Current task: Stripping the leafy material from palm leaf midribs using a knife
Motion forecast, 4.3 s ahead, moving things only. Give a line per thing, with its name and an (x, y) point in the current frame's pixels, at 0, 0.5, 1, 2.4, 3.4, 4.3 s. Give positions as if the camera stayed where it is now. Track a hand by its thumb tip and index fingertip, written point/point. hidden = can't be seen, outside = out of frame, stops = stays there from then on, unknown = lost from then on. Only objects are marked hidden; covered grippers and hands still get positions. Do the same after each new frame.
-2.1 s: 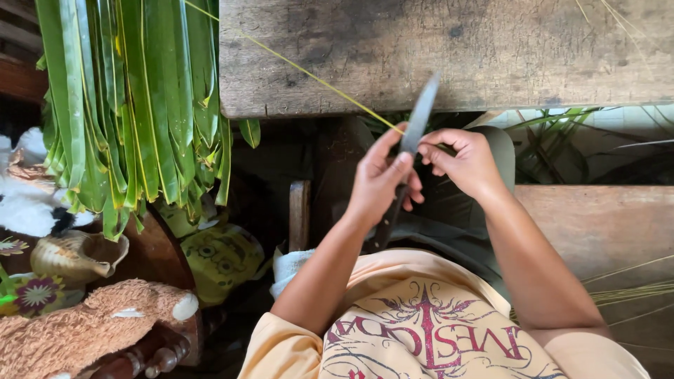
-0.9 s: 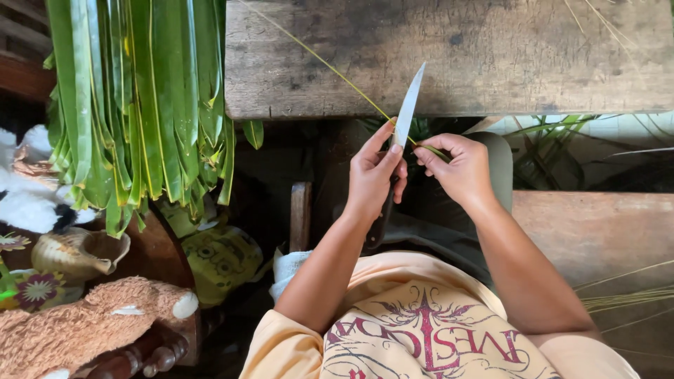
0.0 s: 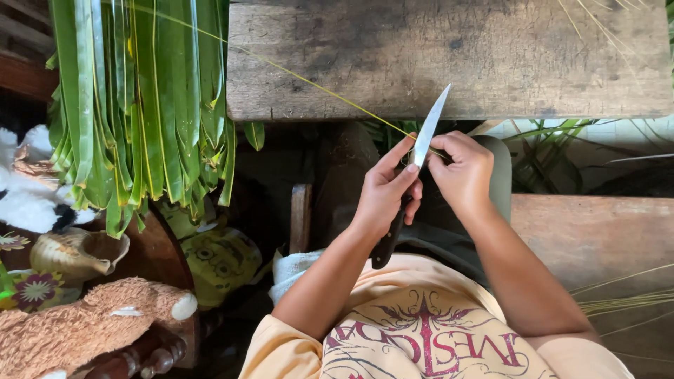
black-handled knife: (412, 175) (400, 162) (393, 157) (384, 148) (398, 156) (403, 158)
thin palm leaf midrib: (300, 77) (310, 80) (308, 77) (342, 78) (363, 87) (371, 97)
left hand: (415, 168)/(412, 134) (402, 153)/(399, 128) (395, 147)/(392, 123) (385, 145)/(380, 116) (399, 153)/(395, 124) (404, 154)/(398, 125)
right hand: (429, 147)/(424, 147) (433, 145)/(424, 146) (430, 147)/(421, 144) (410, 161)/(403, 156) (404, 150)/(398, 143) (413, 143)/(406, 141)

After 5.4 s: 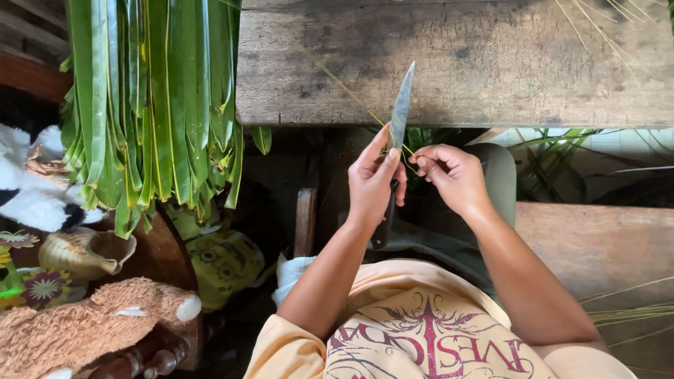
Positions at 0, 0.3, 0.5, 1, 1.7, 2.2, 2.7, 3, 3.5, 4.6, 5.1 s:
black-handled knife: (395, 155) (408, 165) (399, 157) (408, 165) (408, 164) (408, 164) (401, 155) (407, 163) (404, 158) (388, 147) (400, 157)
thin palm leaf midrib: (390, 132) (400, 133) (399, 140) (401, 134) (414, 149) (417, 152) (426, 167) (432, 161) (436, 163) (436, 172) (448, 162)
left hand: (396, 153)/(389, 125) (410, 162)/(404, 134) (399, 154)/(393, 127) (410, 161)/(405, 133) (411, 160)/(405, 131) (408, 160)/(402, 132) (402, 155)/(396, 127) (409, 160)/(403, 132) (404, 153)/(399, 127) (388, 147)/(381, 119) (402, 158)/(387, 121)
right hand: (419, 158)/(414, 156) (416, 146)/(411, 146) (419, 152)/(414, 150) (420, 151)/(414, 150) (418, 150)/(412, 149) (417, 158)/(411, 149) (421, 165)/(413, 161) (415, 154)/(409, 144) (412, 154)/(408, 144) (417, 161)/(415, 159) (429, 146)/(425, 144)

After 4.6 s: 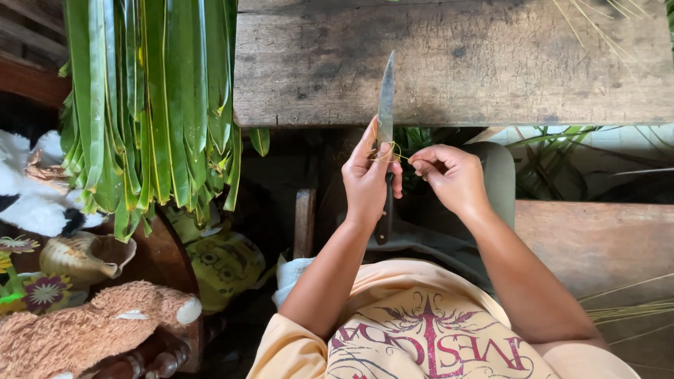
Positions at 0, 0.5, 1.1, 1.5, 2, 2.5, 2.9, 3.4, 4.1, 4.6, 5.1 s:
black-handled knife: (385, 147) (398, 157) (412, 168) (387, 150) (412, 167) (401, 159) (407, 164) (401, 161) (377, 143) (402, 156) (414, 169)
thin palm leaf midrib: (434, 172) (446, 162) (454, 170) (452, 167) (453, 171) (451, 170) (451, 171) (450, 168) (446, 168) (447, 169) (430, 151)
left hand: (386, 147)/(379, 120) (399, 158)/(384, 122) (413, 167)/(410, 131) (387, 150)/(377, 118) (412, 165)/(408, 130) (402, 157)/(398, 124) (408, 160)/(403, 126) (402, 159)/(397, 127) (376, 143)/(365, 113) (402, 156)/(396, 125) (415, 168)/(409, 133)
right hand: (415, 161)/(413, 159) (427, 146)/(423, 144) (425, 144)/(421, 144) (422, 144)/(419, 140) (424, 147)/(422, 147) (419, 145)/(415, 144) (424, 145)/(419, 145) (421, 144)/(413, 142) (423, 147)/(417, 144) (416, 149)/(414, 144) (425, 148)/(419, 145)

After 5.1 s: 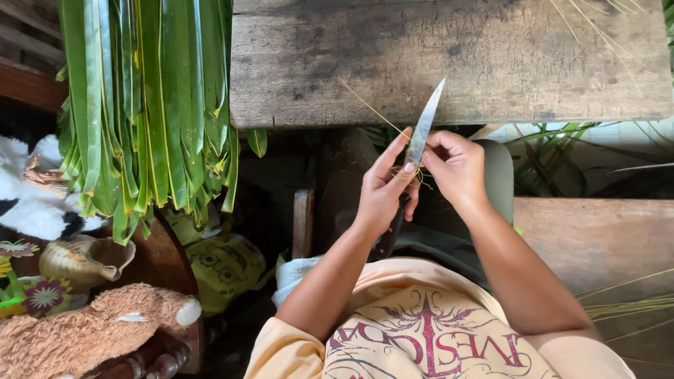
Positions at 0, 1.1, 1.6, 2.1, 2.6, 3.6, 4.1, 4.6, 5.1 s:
black-handled knife: (411, 167) (403, 166) (394, 162) (389, 157) (408, 172) (374, 156) (402, 171) (394, 166) (374, 158)
thin palm leaf midrib: (427, 149) (426, 155) (433, 161) (420, 151) (420, 146) (423, 153) stops
left hand: (412, 166)/(406, 131) (402, 165)/(397, 132) (394, 157)/(388, 127) (387, 155)/(378, 123) (410, 170)/(405, 136) (375, 152)/(362, 123) (402, 168)/(397, 134) (395, 162)/(387, 131) (374, 154)/(355, 124)

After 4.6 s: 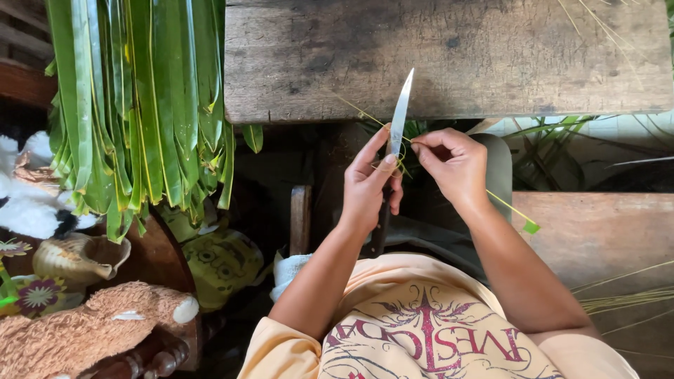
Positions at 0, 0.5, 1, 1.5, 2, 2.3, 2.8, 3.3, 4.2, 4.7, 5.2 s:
black-handled knife: (392, 161) (371, 153) (400, 167) (382, 156) (408, 175) (408, 172) (392, 164) (408, 176) (397, 168) (372, 155) (391, 159)
thin palm leaf midrib: (423, 149) (419, 148) (416, 148) (404, 148) (391, 127) (393, 129) (407, 143) (397, 131) (407, 141) (412, 143) (403, 147)
left hand: (393, 158)/(384, 126) (371, 150)/(352, 119) (402, 164)/(392, 131) (382, 156)/(372, 125) (412, 172)/(407, 136) (410, 168)/(404, 133) (392, 159)/(388, 130) (412, 171)/(407, 134) (397, 163)/(390, 133) (371, 150)/(359, 122) (390, 158)/(385, 128)

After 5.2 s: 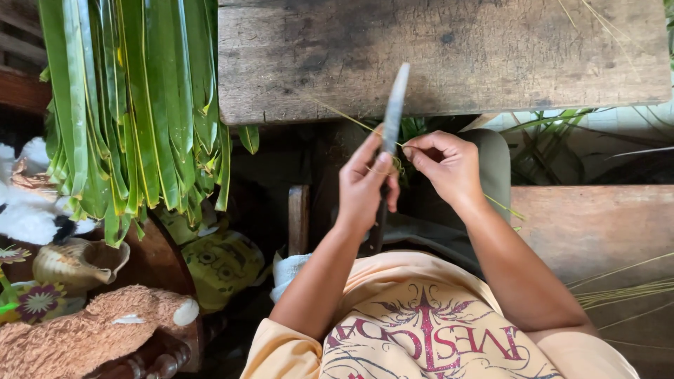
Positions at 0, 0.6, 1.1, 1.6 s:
black-handled knife: (386, 158) (387, 160) (395, 163) (398, 166)
thin palm leaf midrib: (399, 145) (385, 133) (365, 119) (378, 131)
left hand: (386, 156)/(380, 127) (387, 158)/(374, 125) (395, 161)/(387, 128) (400, 162)/(393, 129)

